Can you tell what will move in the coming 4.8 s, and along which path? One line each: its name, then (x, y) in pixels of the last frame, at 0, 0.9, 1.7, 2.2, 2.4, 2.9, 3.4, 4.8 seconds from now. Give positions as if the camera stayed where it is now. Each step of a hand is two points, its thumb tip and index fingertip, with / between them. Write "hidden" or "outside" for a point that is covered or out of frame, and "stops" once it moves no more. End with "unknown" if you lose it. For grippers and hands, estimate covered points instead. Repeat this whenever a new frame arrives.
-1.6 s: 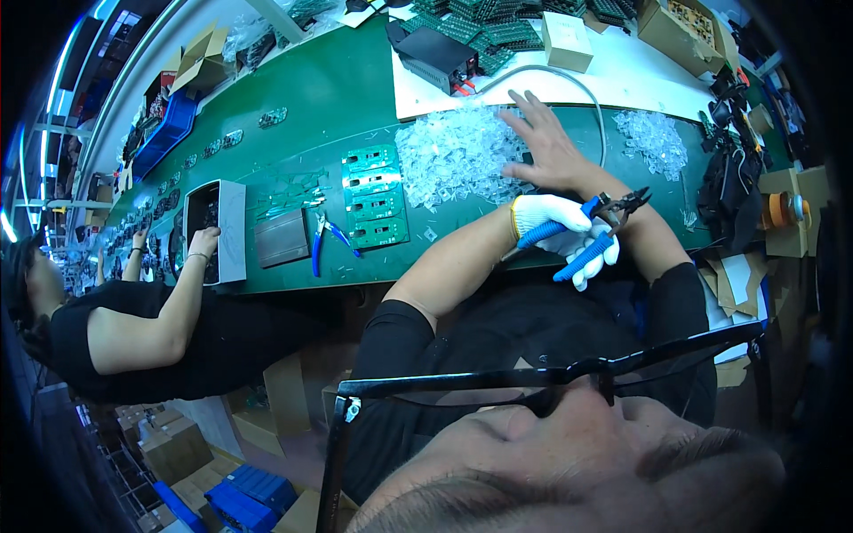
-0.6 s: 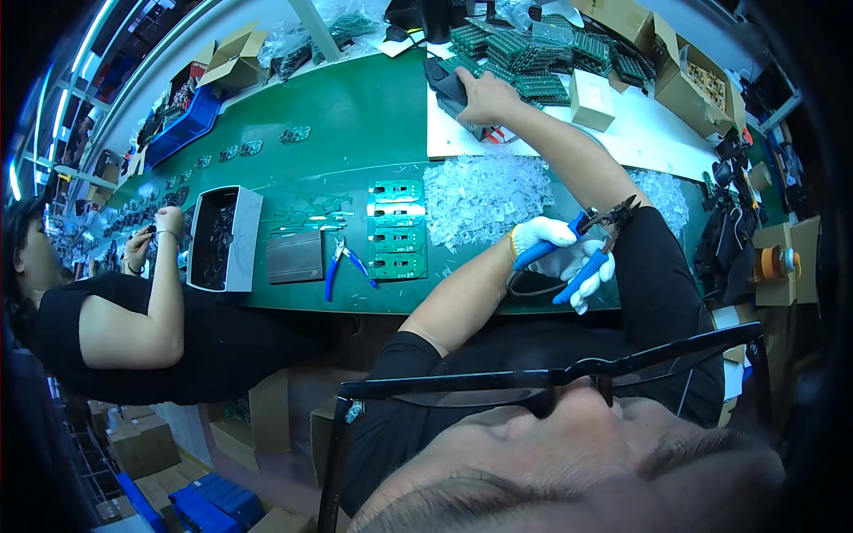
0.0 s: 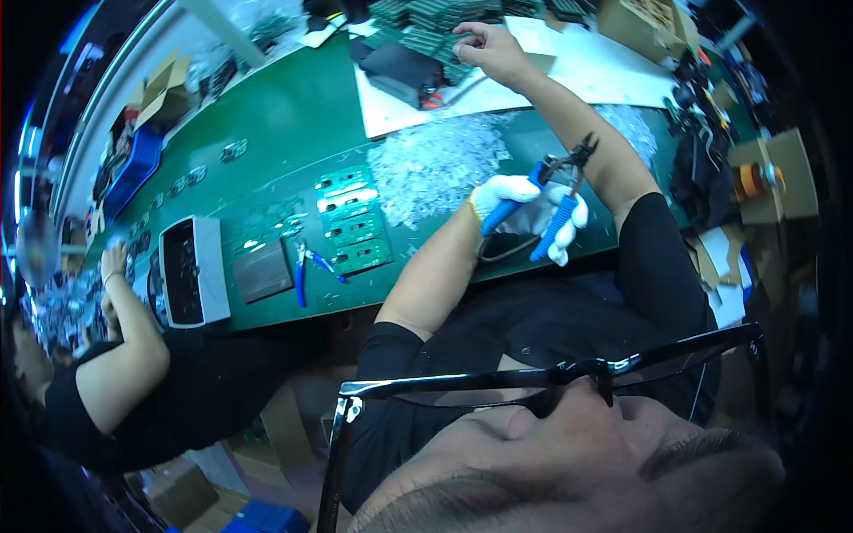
blue-handled cutters with grey cord: (557, 183) (490, 119) (562, 190) (552, 169) (550, 165) (554, 169) (419, 77) (393, 34)
black power supply box: (403, 72) (403, 72) (403, 72) (403, 72) (403, 72) (403, 72) (403, 72) (422, 73)
left hand: (529, 186)/(582, 223) (470, 115)/(528, 109) (519, 208)/(582, 234) (517, 182)/(582, 213) (513, 182)/(581, 209) (521, 182)/(584, 211) (405, 63)/(455, 59) (382, 16)/(403, 23)
right hand: (458, 51)/(459, 32) (522, 207)/(509, 212) (458, 118)/(458, 106) (427, 104)/(439, 99) (429, 101)/(442, 96) (438, 101)/(448, 100) (436, 101)/(439, 91) (446, 103)/(456, 95)

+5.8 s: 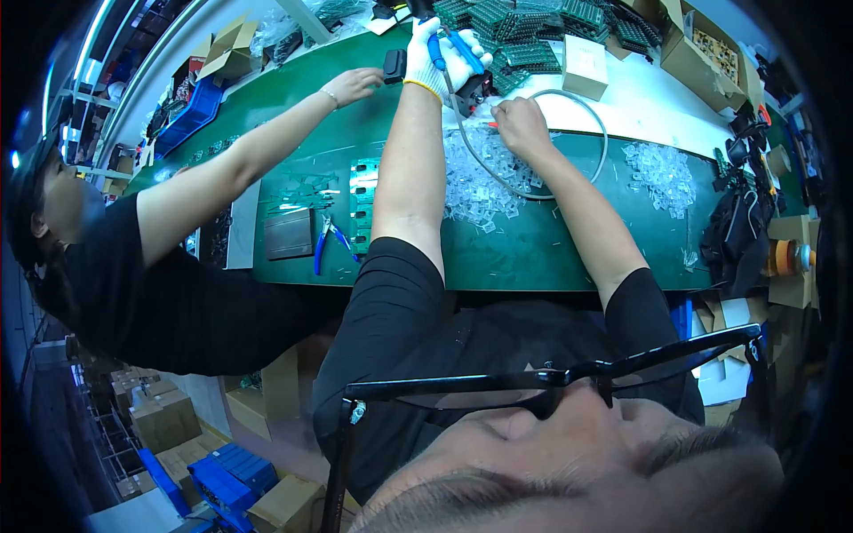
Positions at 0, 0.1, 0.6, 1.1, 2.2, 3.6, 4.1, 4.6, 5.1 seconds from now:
blue-handled cutters with grey cord: (443, 40) (450, 39) (450, 29) hidden (579, 254) stops
black power supply box: (469, 83) (476, 83) (477, 77) (487, 126) (447, 76) (398, 32) (399, 32) (398, 38) (425, 28)
left hand: (437, 18)/(470, 31) (438, 19)/(470, 32) (428, 14)/(454, 23) unknown
right hand: (495, 111)/(503, 115) (498, 109)/(503, 111) (484, 106)/(493, 95) (629, 74)/(621, 24) (453, 107)/(447, 54) (392, 45)/(398, 13) (390, 48)/(397, 19) (409, 50)/(406, 14) (437, 40)/(429, 8)

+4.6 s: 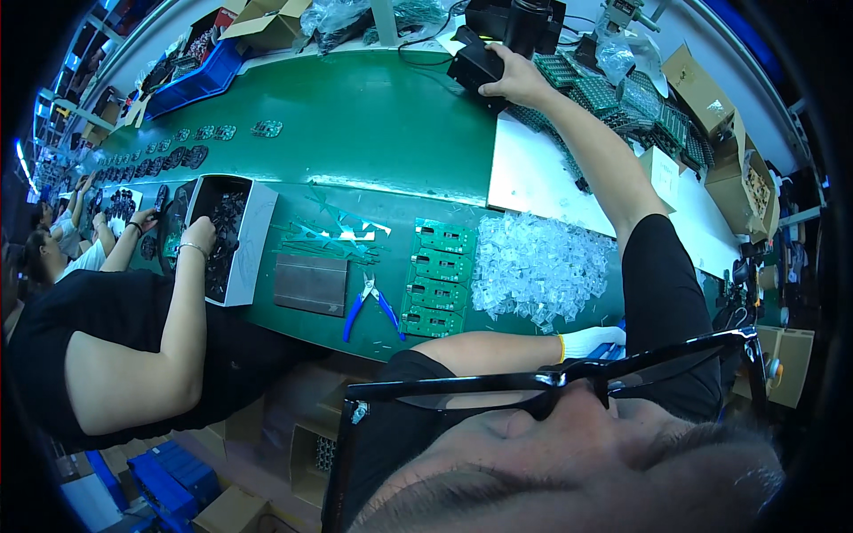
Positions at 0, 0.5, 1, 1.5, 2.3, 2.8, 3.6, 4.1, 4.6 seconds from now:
black power supply box: (480, 72) (511, 71) (527, 83) stops
small dark green circuit board panel: hidden (605, 203) (605, 203) (608, 195) (610, 114) (618, 103) stops
small black component: (581, 184) (581, 184) (581, 184) (581, 184) (581, 184) (591, 208) hidden hidden hidden
left hand: (624, 338)/(622, 345) (626, 338)/(621, 344) (624, 340)/(621, 358) (623, 345)/(620, 367) stops
right hand: (489, 91)/(496, 47) (518, 90)/(521, 50) (562, 114)/(570, 85) (607, 216)/(620, 183) (604, 137)/(606, 120) (599, 222)/(596, 206) (645, 189)/(657, 165) (641, 192)/(647, 180) (618, 235)/(617, 227)

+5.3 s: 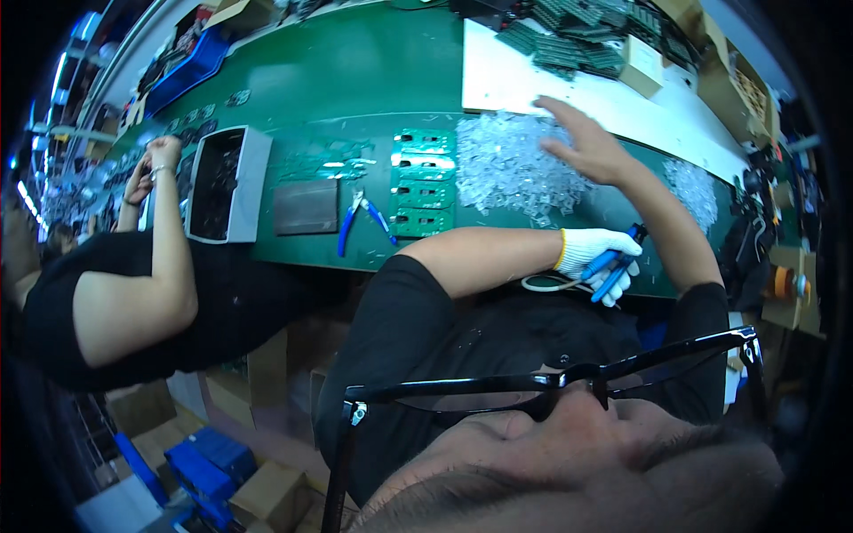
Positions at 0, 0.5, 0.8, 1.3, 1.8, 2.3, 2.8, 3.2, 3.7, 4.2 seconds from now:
blue-handled cutters with grey cord: (622, 253) (611, 248) (616, 237) (626, 212) (624, 211) (620, 199) (627, 197) (630, 196) (635, 191) (630, 182)
green four-section circuit board panel: (422, 184) (422, 184) (422, 184) (422, 184) (422, 184) (422, 184) (422, 184) (422, 184) (422, 184) (438, 212)
left hand: (631, 245)/(631, 273) (623, 236)/(630, 268) (621, 223)/(631, 256) (636, 197)/(645, 222) (635, 200)/(641, 218) (630, 196)/(612, 174) (639, 229)/(631, 201) (642, 221)/(633, 195) (635, 211)/(623, 178) (502, 150)/(462, 121)
right hand: (542, 141)/(538, 103) (684, 203)/(687, 178) (690, 234)/(693, 216) (668, 193)/(668, 187) (667, 193)/(672, 181) (636, 182)/(601, 158) (657, 208)/(617, 183) (648, 219)/(614, 182) (650, 192)/(612, 170) (642, 167)/(614, 154)

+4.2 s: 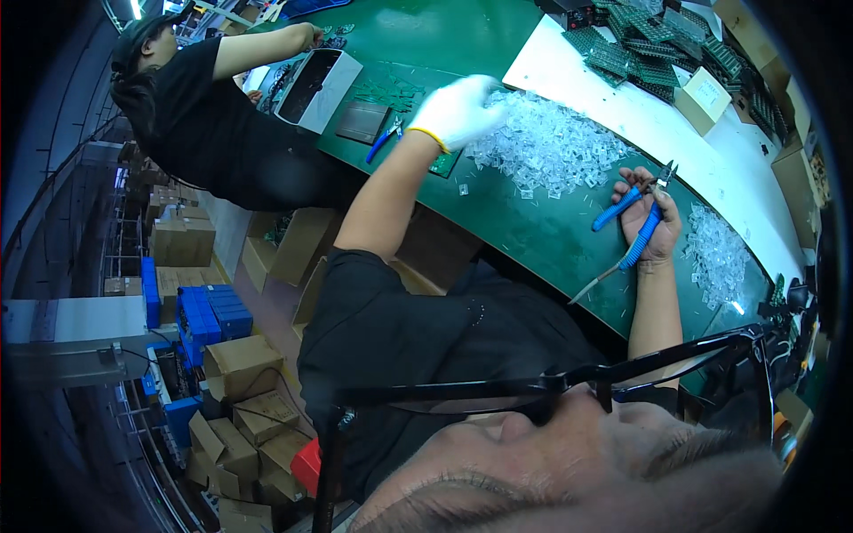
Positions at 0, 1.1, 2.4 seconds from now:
green four-section circuit board panel: (446, 153) (408, 117) (408, 117)
left hand: (509, 117)/(490, 87) (515, 166)/(502, 118) (589, 168)/(584, 120)

